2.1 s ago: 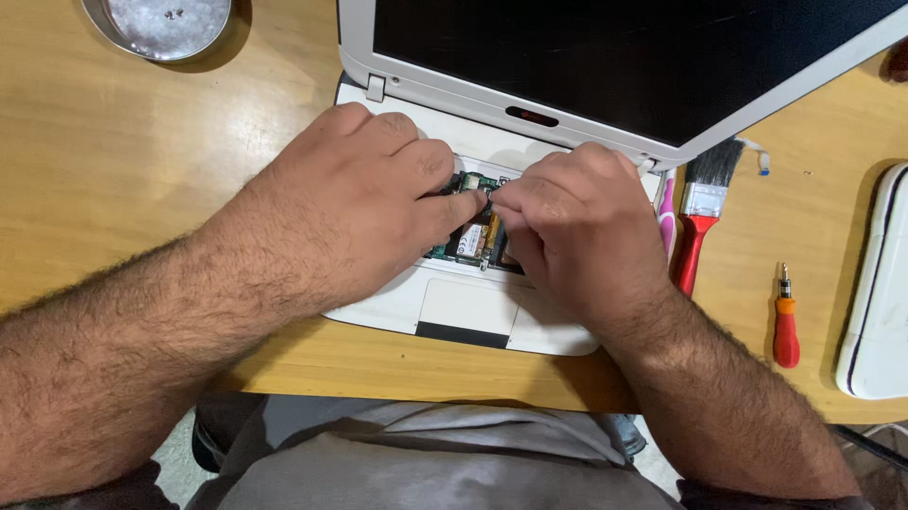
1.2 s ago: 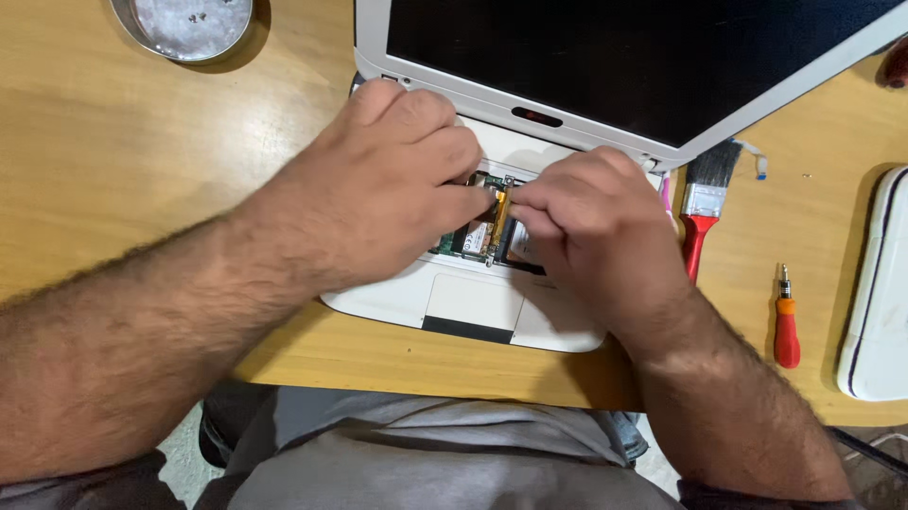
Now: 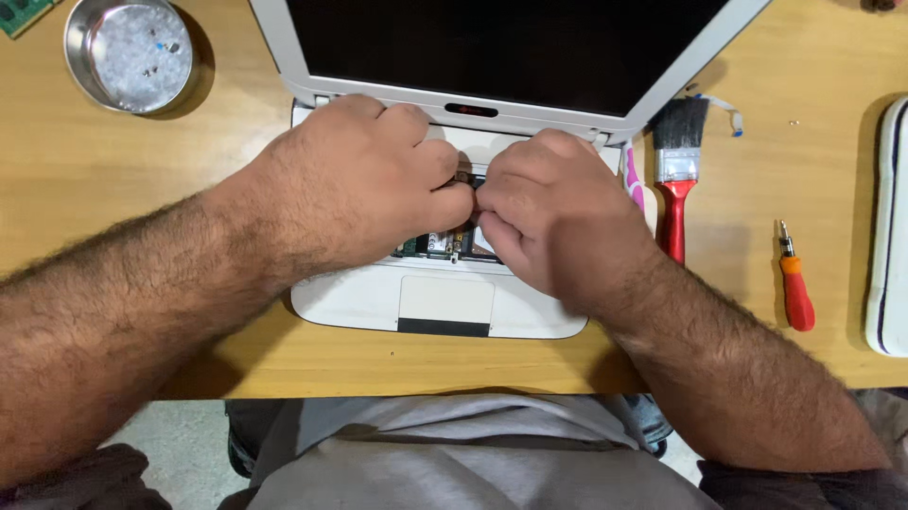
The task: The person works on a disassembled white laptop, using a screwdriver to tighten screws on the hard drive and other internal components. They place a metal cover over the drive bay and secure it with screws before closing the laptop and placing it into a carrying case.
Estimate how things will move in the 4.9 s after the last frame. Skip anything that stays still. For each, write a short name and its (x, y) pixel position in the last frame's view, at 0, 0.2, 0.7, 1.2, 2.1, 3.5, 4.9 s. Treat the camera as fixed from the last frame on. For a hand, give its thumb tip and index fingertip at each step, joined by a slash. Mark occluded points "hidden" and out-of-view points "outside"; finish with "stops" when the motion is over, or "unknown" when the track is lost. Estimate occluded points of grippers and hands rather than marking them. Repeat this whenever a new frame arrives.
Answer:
left hand: (392, 184)/(415, 212) (402, 175)/(415, 205) (394, 225)/(395, 215) (378, 211)/(407, 211) (402, 219)/(432, 199) (359, 211)/(415, 201) (387, 197)/(418, 197)
right hand: (485, 210)/(506, 222) (483, 210)/(491, 213) (473, 218)/(477, 213) (469, 214)/(463, 210) (520, 222)/(522, 207) (460, 198)/(462, 193) (459, 185)/(466, 199)

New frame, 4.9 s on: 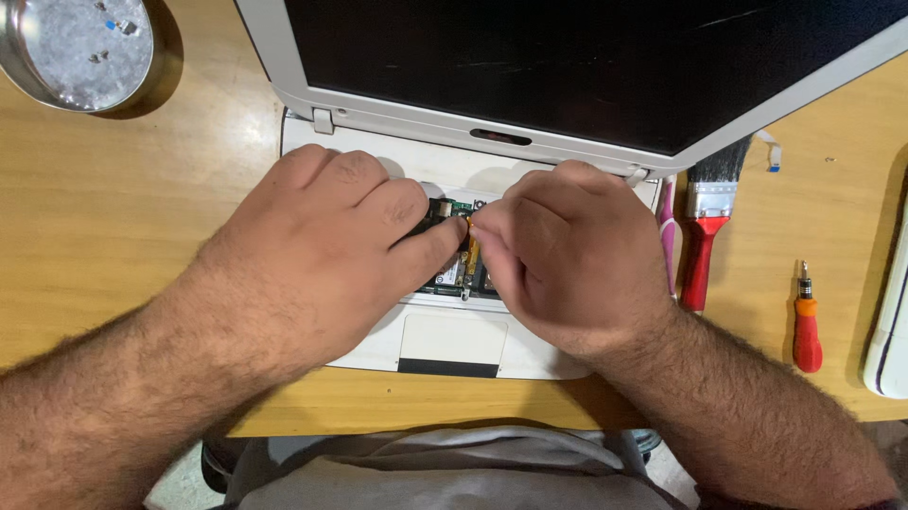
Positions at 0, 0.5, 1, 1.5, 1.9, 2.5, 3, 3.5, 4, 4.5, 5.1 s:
left hand: (396, 229)/(433, 231) (388, 227)/(421, 245) (367, 220)/(372, 255) (363, 233)/(380, 230) (422, 294)/(440, 274) (427, 314)/(421, 289) (433, 332)/(469, 277) (429, 329)/(438, 273) (416, 359)/(445, 266) (397, 338)/(411, 276) (413, 293)/(412, 281)
right hand: (481, 218)/(487, 235) (500, 226)/(501, 241) (501, 224)/(510, 239) (670, 202)/(675, 227) (758, 322)/(749, 325) (586, 278)/(608, 263) (600, 281)/(607, 255) (588, 288)/(583, 259) (584, 288)/(574, 275) (486, 289)/(506, 228) (478, 269)/(490, 237)

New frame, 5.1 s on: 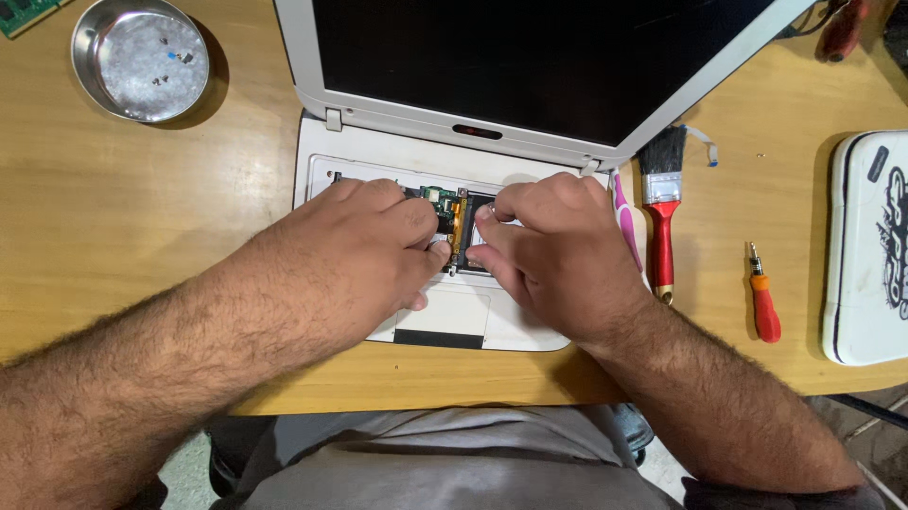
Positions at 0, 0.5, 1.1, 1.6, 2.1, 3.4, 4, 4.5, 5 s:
red and orange screwdriver: (762, 296) (762, 296) (762, 296) (762, 296) (762, 296) (818, 269) (569, 268) (557, 269) (569, 258)
left hand: (417, 270)/(416, 260) (422, 273)/(422, 265) (412, 303)/(418, 252) (417, 296)/(422, 248) (423, 301)/(434, 246) (412, 220)/(367, 193) (103, 43)/(120, 31) (192, 83)/(160, 62) (150, 53)/(158, 62)
right hand: (472, 250)/(480, 222) (467, 253)/(478, 225) (470, 252)/(478, 222) (493, 247)/(494, 224) (496, 255)/(481, 243) (799, 270)/(824, 262) (561, 279)/(568, 252) (558, 279)/(558, 253) (561, 270)/(570, 238)

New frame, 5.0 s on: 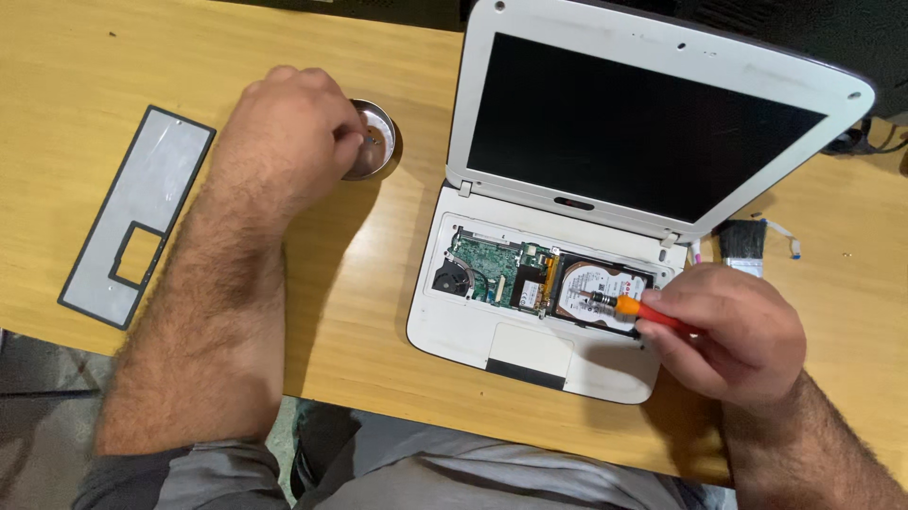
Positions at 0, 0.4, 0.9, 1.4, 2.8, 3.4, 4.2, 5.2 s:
red and orange screwdriver: (644, 312) (640, 308) (639, 309) (641, 309) (654, 329) (652, 330) (662, 266) (653, 262)
left hand: (350, 138)/(350, 144) (340, 144)/(354, 137) (348, 154)/(354, 145) (356, 131)/(354, 121) (588, 302)/(562, 298) (588, 311)/(575, 294) (511, 387)/(568, 288) (515, 390)/(562, 293)
right hand: (637, 324)/(646, 295) (638, 320)/(645, 294) (637, 323)/(642, 299) (639, 323)/(646, 300) (658, 335)/(655, 325) (651, 339)/(653, 316) (666, 283)/(700, 263) (662, 273)/(677, 261)

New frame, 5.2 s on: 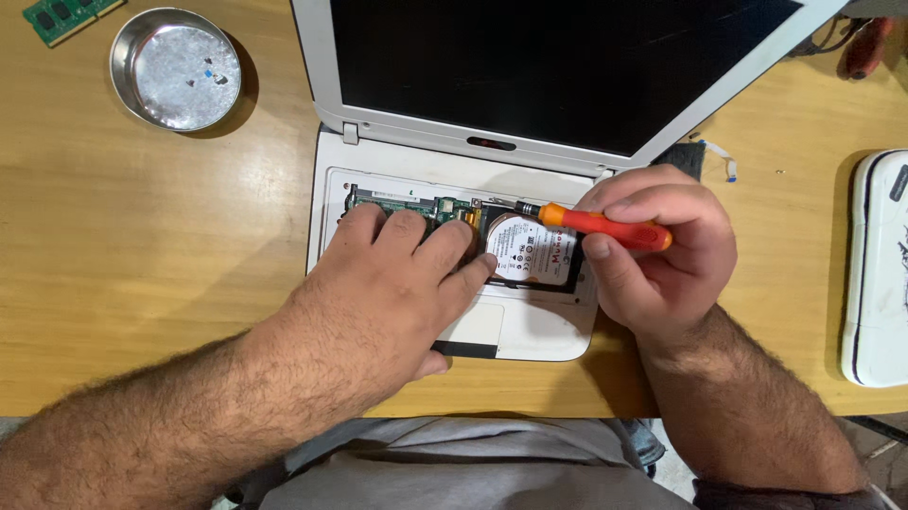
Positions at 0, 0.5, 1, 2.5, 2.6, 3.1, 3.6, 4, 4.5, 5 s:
red and orange screwdriver: (585, 222) (583, 231) (552, 276) (586, 275) (611, 263) (608, 268) (597, 250) (597, 252) (600, 257) (568, 404)
left hand: (443, 369)/(485, 256) (437, 304)/(437, 273) (414, 268)/(414, 267) (467, 265)/(442, 270) (457, 290)/(461, 283) (433, 292)/(434, 305) (411, 305)/(443, 305) (429, 282)/(459, 258) (485, 304)/(485, 294) (523, 371)/(525, 350)
right hand: (595, 230)/(613, 215) (593, 236)/(614, 222) (559, 298)/(571, 268) (604, 301)/(623, 267) (615, 288)/(637, 254) (553, 288)/(565, 243) (588, 260)/(565, 247) (592, 263)/(566, 253) (589, 267)/(571, 250) (550, 392)/(516, 346)

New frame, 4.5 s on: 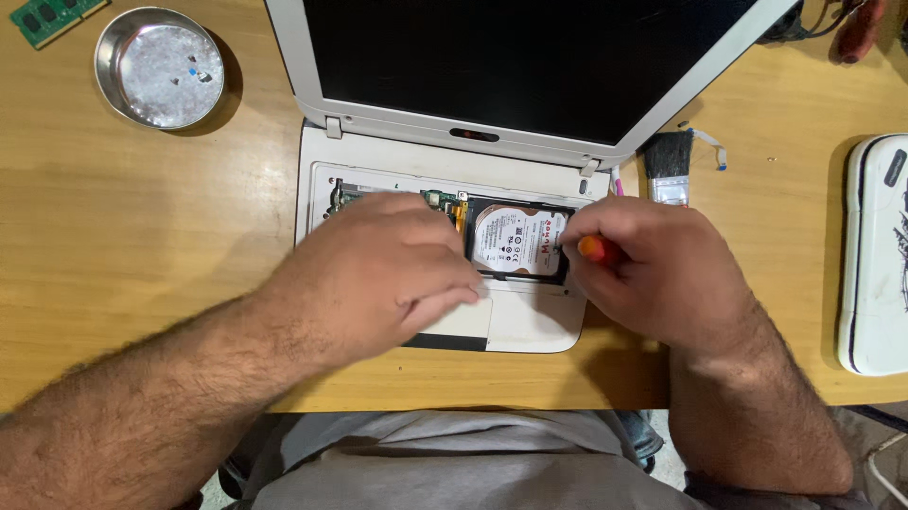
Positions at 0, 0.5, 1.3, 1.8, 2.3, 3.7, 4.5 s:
red and orange screwdriver: (594, 248) (559, 393) (676, 233) (517, 212) (499, 203) (592, 231) (524, 212)
left hand: (478, 296)/(478, 286) (515, 361)/(517, 340) (528, 401)/(576, 314) (585, 383)/(539, 301) (571, 391)/(546, 289) (522, 350)/(527, 340) (512, 330)/(503, 351)
right hand: (584, 258)/(566, 242) (541, 380)/(508, 336) (610, 192)/(613, 196) (492, 212)/(478, 191) (496, 206)/(468, 192) (566, 228)/(577, 200) (504, 206)/(508, 210)

